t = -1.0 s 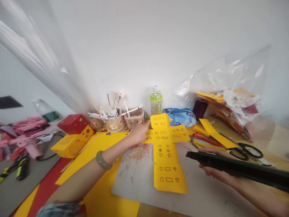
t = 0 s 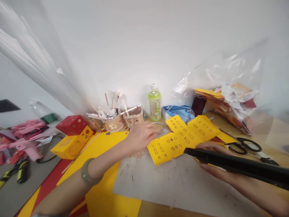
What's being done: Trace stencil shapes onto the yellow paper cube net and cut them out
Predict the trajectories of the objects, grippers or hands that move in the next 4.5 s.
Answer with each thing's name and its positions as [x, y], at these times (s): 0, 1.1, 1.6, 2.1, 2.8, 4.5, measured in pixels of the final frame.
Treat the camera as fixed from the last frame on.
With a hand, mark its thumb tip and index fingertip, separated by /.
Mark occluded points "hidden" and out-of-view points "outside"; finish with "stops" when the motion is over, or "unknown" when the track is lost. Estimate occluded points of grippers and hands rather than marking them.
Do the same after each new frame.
yellow paper cube net with drawn shapes: [186, 138] [180, 136] [177, 135] [176, 135] [174, 134] [177, 133]
black utility knife: hidden [195, 156] [183, 155] [186, 161] [179, 163] [188, 170]
left hand: [156, 132]/[160, 132] [155, 165]/[155, 166] [154, 166]/[158, 163] [154, 166]/[159, 161] [152, 164]/[159, 159] [153, 156]/[157, 159]

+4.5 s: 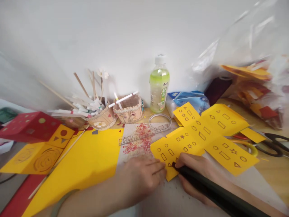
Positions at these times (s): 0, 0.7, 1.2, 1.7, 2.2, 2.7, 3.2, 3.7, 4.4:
yellow paper cube net with drawn shapes: [196, 135] [194, 135] [178, 127] [161, 140] [149, 131] [150, 127] stops
black utility knife: [217, 193] [249, 204] [253, 199] [256, 169] [255, 169] [226, 176] [216, 173] [212, 174] [207, 175]
left hand: [163, 172]/[166, 170] [184, 105]/[186, 103] [165, 97]/[173, 88] [158, 164]/[158, 161] [175, 194]/[173, 186] [179, 193]/[175, 186] [177, 185]/[178, 180] stops
right hand: [183, 174]/[181, 175] [184, 173]/[183, 177] [185, 177]/[182, 175] [188, 171]/[186, 166] [195, 161]/[194, 158] [185, 162]/[186, 162] [183, 165]/[183, 162] [182, 167]/[182, 165] [182, 168]/[181, 166]

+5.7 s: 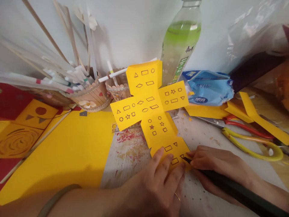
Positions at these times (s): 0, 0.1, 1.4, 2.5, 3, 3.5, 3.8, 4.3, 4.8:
black utility knife: hidden hidden [236, 183] [219, 185] [219, 187] [225, 187] [230, 187] [228, 185] [232, 184]
left hand: [182, 187]/[184, 175] [182, 188]/[185, 175] [181, 184]/[188, 170] [180, 184]/[186, 170] [180, 183]/[188, 170] [180, 182]/[185, 173] [180, 186]/[187, 173] stops

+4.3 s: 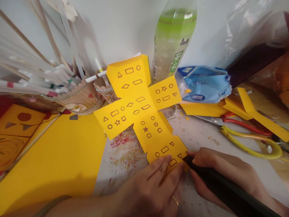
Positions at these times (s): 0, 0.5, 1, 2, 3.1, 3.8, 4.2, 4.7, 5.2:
yellow paper cube net with drawn shapes: [144, 113] [145, 113] [145, 113] [151, 113] [155, 118] [146, 109] [147, 105] stops
black utility knife: [228, 190] [232, 190] [249, 190] outside [271, 216] outside outside [242, 175] [233, 176]
left hand: [179, 191]/[185, 176] [179, 192]/[187, 176] [182, 187]/[182, 179] [171, 152]/[172, 156] [137, 130]/[142, 131] [158, 180]/[168, 167] [170, 179]/[174, 160] [173, 183]/[175, 161] [173, 182]/[175, 160]
right hand: [193, 169]/[198, 173] [193, 166]/[198, 172] [193, 159]/[199, 158] [198, 155]/[198, 155] [188, 156]/[188, 152] [221, 150]/[215, 144] [207, 161]/[209, 153] [184, 152]/[186, 153] [182, 153]/[184, 154]

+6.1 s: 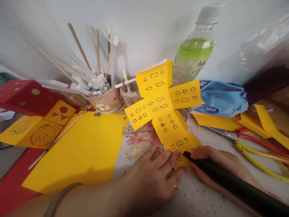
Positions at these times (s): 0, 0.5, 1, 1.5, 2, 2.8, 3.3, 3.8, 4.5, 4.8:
yellow paper cube net with drawn shapes: [163, 112] [163, 111] [163, 112] [163, 111] [164, 111] [224, 145] [216, 143] [214, 143] [213, 143] [212, 143]
black utility knife: [235, 186] [230, 187] [230, 187] [229, 188] [247, 185] [254, 194] [231, 188] [227, 186] [217, 187] [213, 186]
left hand: [181, 185]/[185, 167] [180, 185]/[184, 165] [179, 185]/[184, 164] [180, 186]/[184, 165] [179, 186]/[182, 166] [175, 173]/[164, 150] [174, 172]/[166, 150] [174, 171]/[166, 149] stops

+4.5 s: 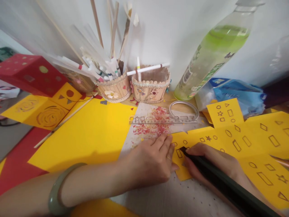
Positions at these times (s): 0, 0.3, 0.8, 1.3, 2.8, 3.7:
yellow paper cube net with drawn shapes: [227, 142] [226, 142] [225, 142] [225, 142] [231, 136] [173, 114]
black utility knife: [228, 185] [224, 184] [221, 183] [220, 184] outside [272, 209]
left hand: [181, 164]/[173, 144] [180, 164]/[173, 144] [180, 163]/[173, 144] [180, 164]/[173, 145] [230, 95]/[239, 92] [164, 140]/[174, 129]
right hand: [188, 157]/[189, 159] [188, 159]/[190, 162] [191, 160]/[193, 165] [192, 162]/[195, 168] [202, 169]/[201, 178] [197, 162]/[194, 165]

